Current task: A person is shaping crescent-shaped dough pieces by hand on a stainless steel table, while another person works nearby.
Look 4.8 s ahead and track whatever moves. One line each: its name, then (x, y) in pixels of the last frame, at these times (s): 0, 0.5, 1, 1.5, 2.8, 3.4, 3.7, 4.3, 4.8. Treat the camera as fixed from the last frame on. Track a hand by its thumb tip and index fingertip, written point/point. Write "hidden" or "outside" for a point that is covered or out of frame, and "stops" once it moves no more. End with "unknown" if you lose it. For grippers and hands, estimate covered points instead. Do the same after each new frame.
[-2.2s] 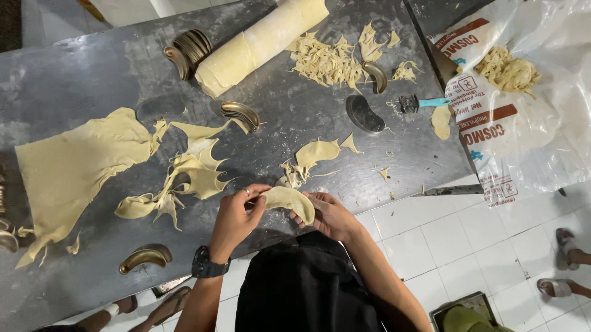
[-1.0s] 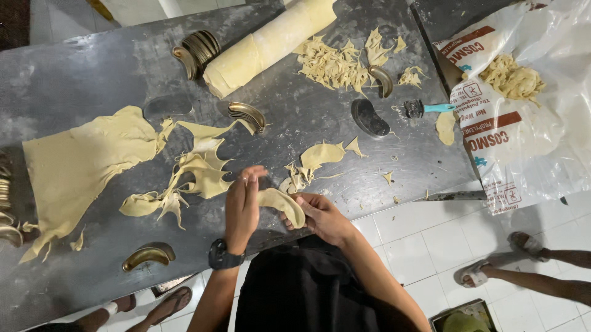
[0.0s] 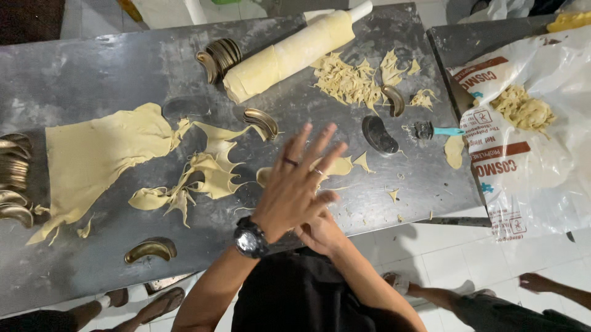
dough-lined crescent mold: (265, 175) (320, 168) (280, 199) (225, 219) stops
flat oval dough piece: (338, 166) (338, 166) (338, 166) (327, 171) (379, 171) (345, 191) (322, 207) (198, 260) (133, 258)
left hand: (340, 200)/(344, 143) (332, 219)/(331, 169) (281, 197)/(277, 200) (223, 220)/(202, 224) (362, 182)/(365, 184) (362, 206)/(357, 208) (292, 223)/(288, 207) (187, 256)/(183, 270) (122, 255)/(121, 254)
right hand: (307, 205)/(296, 200) (324, 200)/(312, 190) (299, 203)/(287, 205) (331, 173)/(331, 164) (390, 161)/(378, 156) (351, 191)/(336, 195) (318, 226)/(316, 208) (232, 255)/(231, 248) (172, 251)/(179, 243)

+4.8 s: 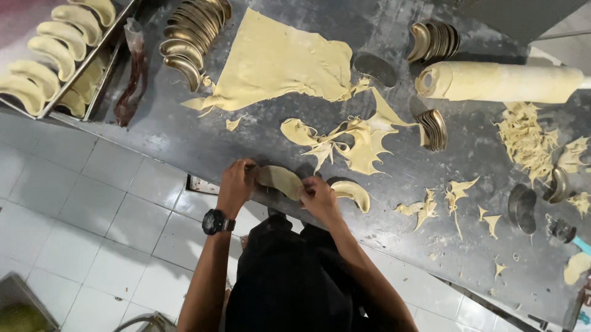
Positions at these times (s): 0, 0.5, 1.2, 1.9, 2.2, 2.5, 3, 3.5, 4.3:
flat oval dough piece: (281, 181) (315, 203) (332, 206) (326, 203) (324, 202) (325, 203) (327, 205) (330, 207) (332, 207)
brass crescent mold: (261, 176) (311, 207) (311, 214) hidden hidden hidden hidden hidden hidden
left hand: (259, 167)/(254, 165) (297, 200)/(296, 194) (315, 196)/(314, 193) (306, 194)/(301, 193) (303, 194)/(298, 195) (302, 196)/(294, 197) (309, 196)/(306, 188) (316, 194)/(310, 195) (308, 200)/(304, 198)
right hand: (295, 190)/(299, 185) (331, 209)/(333, 202) (342, 206)/(342, 205) (335, 214)/(341, 211) (336, 212)/(340, 211) (340, 214)/(343, 212) (338, 210)/(343, 206) (342, 206)/(346, 205) (349, 215)/(350, 212)

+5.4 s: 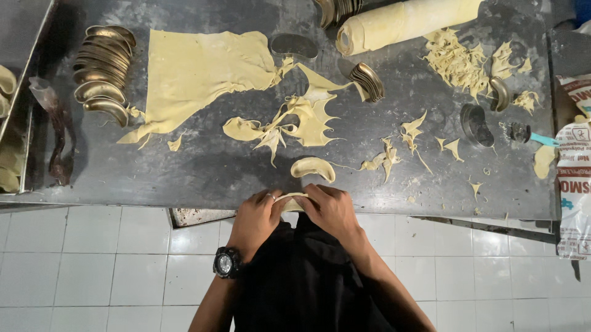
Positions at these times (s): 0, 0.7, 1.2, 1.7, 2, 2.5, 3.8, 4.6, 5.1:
flat oval dough piece: (292, 202) (294, 196) (294, 190) (288, 187) (288, 188) (287, 187) (292, 186) (289, 196) (292, 199)
brass crescent mold: (292, 205) (294, 199) (294, 194) (288, 191) (287, 192) (286, 191) (292, 190) (289, 199) (292, 203)
left hand: (288, 200)/(282, 196) (280, 196)/(279, 196) (274, 194)/(276, 196) (266, 189)/(265, 196) (268, 190)/(264, 197) (271, 186)/(267, 187) (278, 197)/(280, 192) (271, 194)/(272, 187) (281, 196)/(276, 193)
right hand: (298, 196)/(309, 201) (308, 190)/(305, 192) (308, 188)/(311, 188) (305, 188)/(312, 190) (304, 190)/(307, 188) (303, 192)/(305, 192) (305, 187)/(309, 197) (304, 195)/(307, 197) (304, 198)/(308, 202)

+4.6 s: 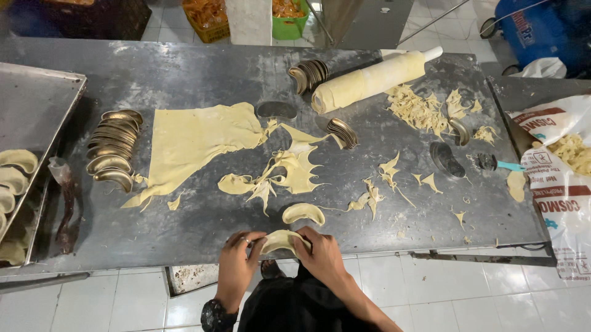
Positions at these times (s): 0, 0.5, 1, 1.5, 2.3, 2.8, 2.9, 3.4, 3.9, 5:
flat oval dough piece: (282, 241) (284, 244) (305, 232) (375, 227) (437, 227) (433, 229) stops
brass crescent mold: (282, 244) (284, 247) (305, 236) (374, 231) (436, 229) (432, 230) stops
left hand: (264, 240)/(265, 234) (274, 242)/(269, 239) (289, 231)/(286, 234) (357, 226)/(349, 229) (434, 230)/(430, 225) (425, 237)/(426, 234) (428, 236)/(425, 233) (435, 238)/(432, 235) (438, 239)/(437, 234) (426, 236)/(424, 236)
right hand: (296, 239)/(299, 241) (296, 241)/(300, 246) (319, 239)/(319, 221) (393, 243)/(390, 236) (440, 242)/(442, 238) (449, 240)/(449, 238) (447, 237)/(449, 237) (443, 244)/(446, 239) (443, 242)/(441, 238) (442, 241)/(439, 240)

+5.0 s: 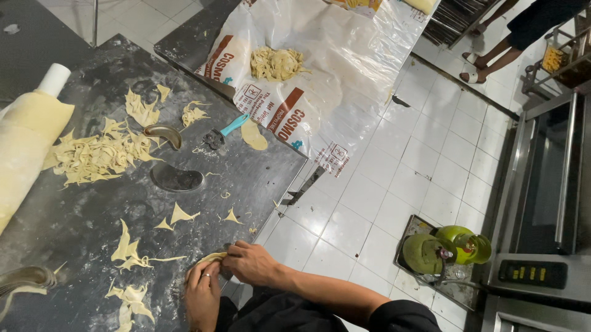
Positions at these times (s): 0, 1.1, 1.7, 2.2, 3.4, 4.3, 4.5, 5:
flat oval dough piece: (211, 259) (203, 264) (195, 273) (205, 264) (203, 270) stops
brass crescent mold: (212, 261) (205, 266) (197, 275) (207, 267) (205, 273) stops
left hand: (216, 268)/(218, 265) (206, 278)/(203, 272) (196, 285)/(198, 284) (190, 279)/(186, 278) (190, 272)/(189, 282) (196, 266)/(194, 273) (192, 268)/(194, 270) (188, 271)/(191, 278)
right hand: (225, 265)/(225, 265) (217, 267)/(213, 262) (211, 270)/(199, 271) (230, 244)/(232, 241) (212, 264)/(219, 257) (204, 268)/(202, 266) (205, 262)/(207, 262) (208, 263)/(219, 258)

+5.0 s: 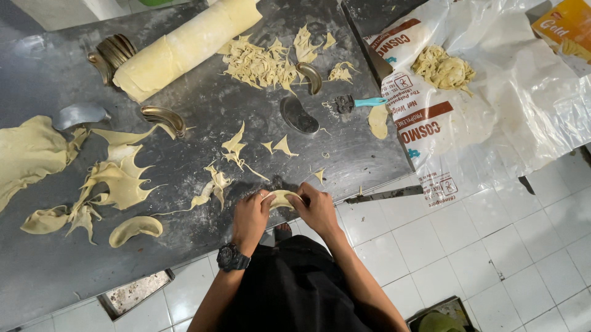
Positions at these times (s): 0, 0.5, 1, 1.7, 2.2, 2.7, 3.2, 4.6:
flat oval dough piece: (282, 198) (279, 199) (273, 199) (278, 193) (280, 192) (273, 196) (267, 198) (271, 213)
brass crescent mold: (282, 201) (279, 202) (273, 202) (278, 196) (279, 194) (273, 199) (266, 201) (271, 215)
left hand: (274, 194)/(270, 200) (266, 200)/(269, 186) (257, 205)/(257, 190) (256, 196)/(259, 199) (260, 193)/(258, 192) (256, 195)/(251, 193) (247, 200)/(243, 194) (264, 210)/(261, 209)
right hand: (289, 198)/(299, 201) (286, 199)/(301, 203) (289, 202)/(288, 197) (296, 198)/(294, 193) (299, 198)/(297, 197) (295, 203)/(295, 197) (289, 205)/(289, 199) (284, 210)/(285, 210)

